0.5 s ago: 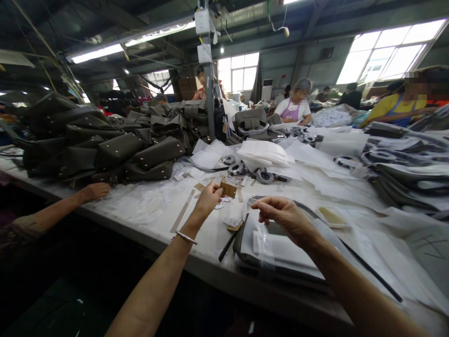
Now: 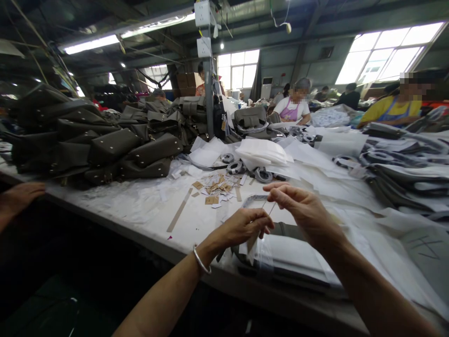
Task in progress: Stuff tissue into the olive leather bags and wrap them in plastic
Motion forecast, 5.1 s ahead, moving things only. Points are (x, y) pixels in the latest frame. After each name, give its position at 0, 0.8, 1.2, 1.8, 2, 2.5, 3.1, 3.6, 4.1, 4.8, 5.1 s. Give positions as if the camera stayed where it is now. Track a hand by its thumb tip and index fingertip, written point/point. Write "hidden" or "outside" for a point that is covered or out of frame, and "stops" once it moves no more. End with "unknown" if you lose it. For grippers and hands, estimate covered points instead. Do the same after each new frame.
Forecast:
brown hang tag with string: (251, 242) hidden hidden hidden hidden hidden hidden (241, 212) (240, 203) (236, 210) (233, 206)
left hand: (274, 222)/(275, 228) (223, 204)/(224, 198) (238, 208)/(243, 211) (242, 206)/(246, 206) (244, 207)/(247, 206) (239, 201)/(239, 205) (238, 198)/(237, 201) (238, 196)/(238, 200) (237, 198)/(235, 202) (231, 197)/(227, 199) (228, 200)/(225, 202)
right hand: (272, 191)/(268, 201) (276, 200)/(271, 195) (260, 215)/(254, 216) (247, 208)/(249, 210) (245, 208)/(251, 211) (250, 212)/(250, 208) (245, 211)/(238, 203) (236, 204)/(241, 206) (238, 197)/(241, 200) (244, 195)/(245, 198) (259, 179)/(260, 176)

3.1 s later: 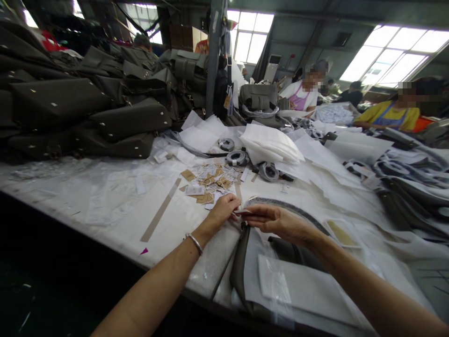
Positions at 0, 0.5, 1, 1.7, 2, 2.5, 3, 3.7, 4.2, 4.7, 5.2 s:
brown hang tag with string: hidden (242, 218) (242, 208) (236, 217) (233, 212) (224, 207) stops
coiled strap in plastic: (268, 172) (268, 172) (268, 172) (268, 172) (266, 170) (270, 206) (270, 219) (270, 221) (269, 216) (273, 220) (273, 218)
left hand: (242, 202)/(239, 206) (243, 201)/(241, 205) (241, 203)/(237, 208) (237, 205)/(229, 206) (229, 207)/(224, 208) (219, 200)/(213, 203) (219, 201)/(213, 204) (201, 183)/(200, 185) (170, 212)/(168, 210) unknown
right hand: (256, 229)/(244, 214) (238, 210)/(244, 213) (242, 204)/(244, 206) (249, 198)/(248, 201) (264, 177)/(265, 173) (274, 216)/(271, 210) (270, 212)/(264, 205) (268, 212)/(268, 210) (270, 212)/(270, 209) (292, 227)/(284, 222) (231, 225)/(222, 212)

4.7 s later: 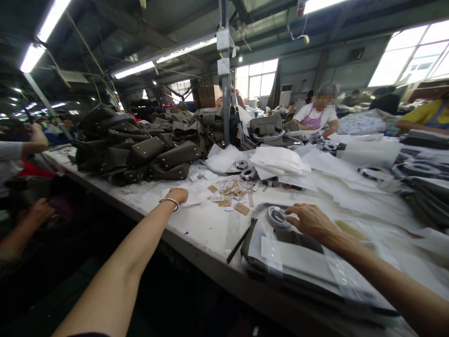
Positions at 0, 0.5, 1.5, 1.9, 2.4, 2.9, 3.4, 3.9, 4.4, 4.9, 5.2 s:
small white paper strip: hidden (225, 201) (221, 227) (223, 222) (219, 211) (222, 208) (273, 221) (287, 211) hidden hidden hidden
right hand: (288, 216)/(284, 215) (237, 208)/(232, 202) (227, 231)/(227, 225) (224, 222)/(221, 223) (223, 211)/(222, 215) (229, 206)/(224, 200) (278, 223)/(279, 224) (290, 211)/(290, 216) (281, 216)/(284, 222) (274, 209)/(276, 214) (271, 200)/(269, 201)

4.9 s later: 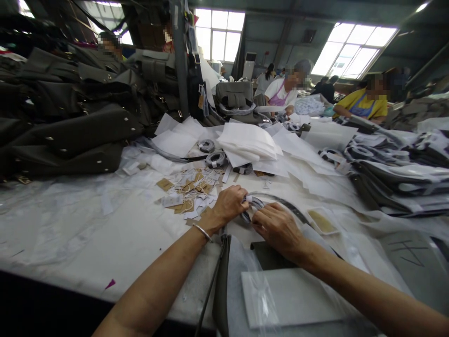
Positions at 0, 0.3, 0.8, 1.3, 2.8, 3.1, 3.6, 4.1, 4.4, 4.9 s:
coiled strap in plastic: (253, 211) (252, 212) (251, 214) (251, 212) (255, 222) (255, 221) (253, 222) (252, 220) (249, 218) (253, 210)
left hand: (245, 201)/(246, 198) (247, 200)/(247, 196) (243, 201)/(243, 198) (246, 190)/(243, 205) (256, 206)/(250, 206) (255, 210)/(252, 205) (254, 210)/(252, 206) (258, 204)/(250, 204) (256, 206)/(249, 204) (254, 203)/(249, 201)
right hand: (254, 216)/(257, 223) (250, 203)/(246, 204) (248, 207)/(244, 207) (250, 206)/(249, 210) (255, 211)/(253, 200) (256, 210)/(255, 204) (255, 209)/(253, 208) (257, 210)/(254, 213) (254, 213)/(255, 219) outside

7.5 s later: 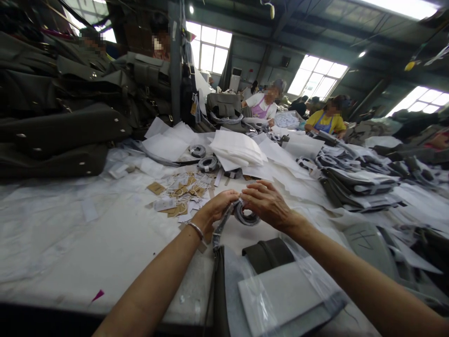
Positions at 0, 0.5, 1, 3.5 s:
left hand: (244, 199)/(240, 199) (233, 191)/(233, 194) (242, 208)/(242, 200) (262, 237)/(269, 232)
right hand: (244, 204)/(239, 198) (242, 203)/(237, 196) outside unknown

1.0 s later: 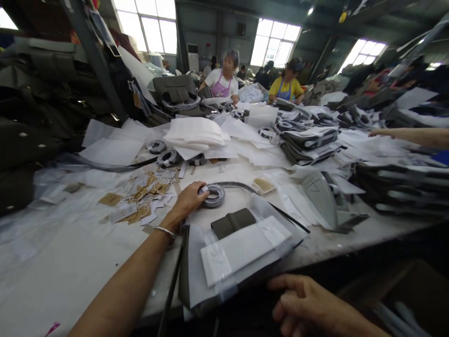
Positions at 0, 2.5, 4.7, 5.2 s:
left hand: (207, 192)/(207, 185) (230, 212)/(236, 206) unknown

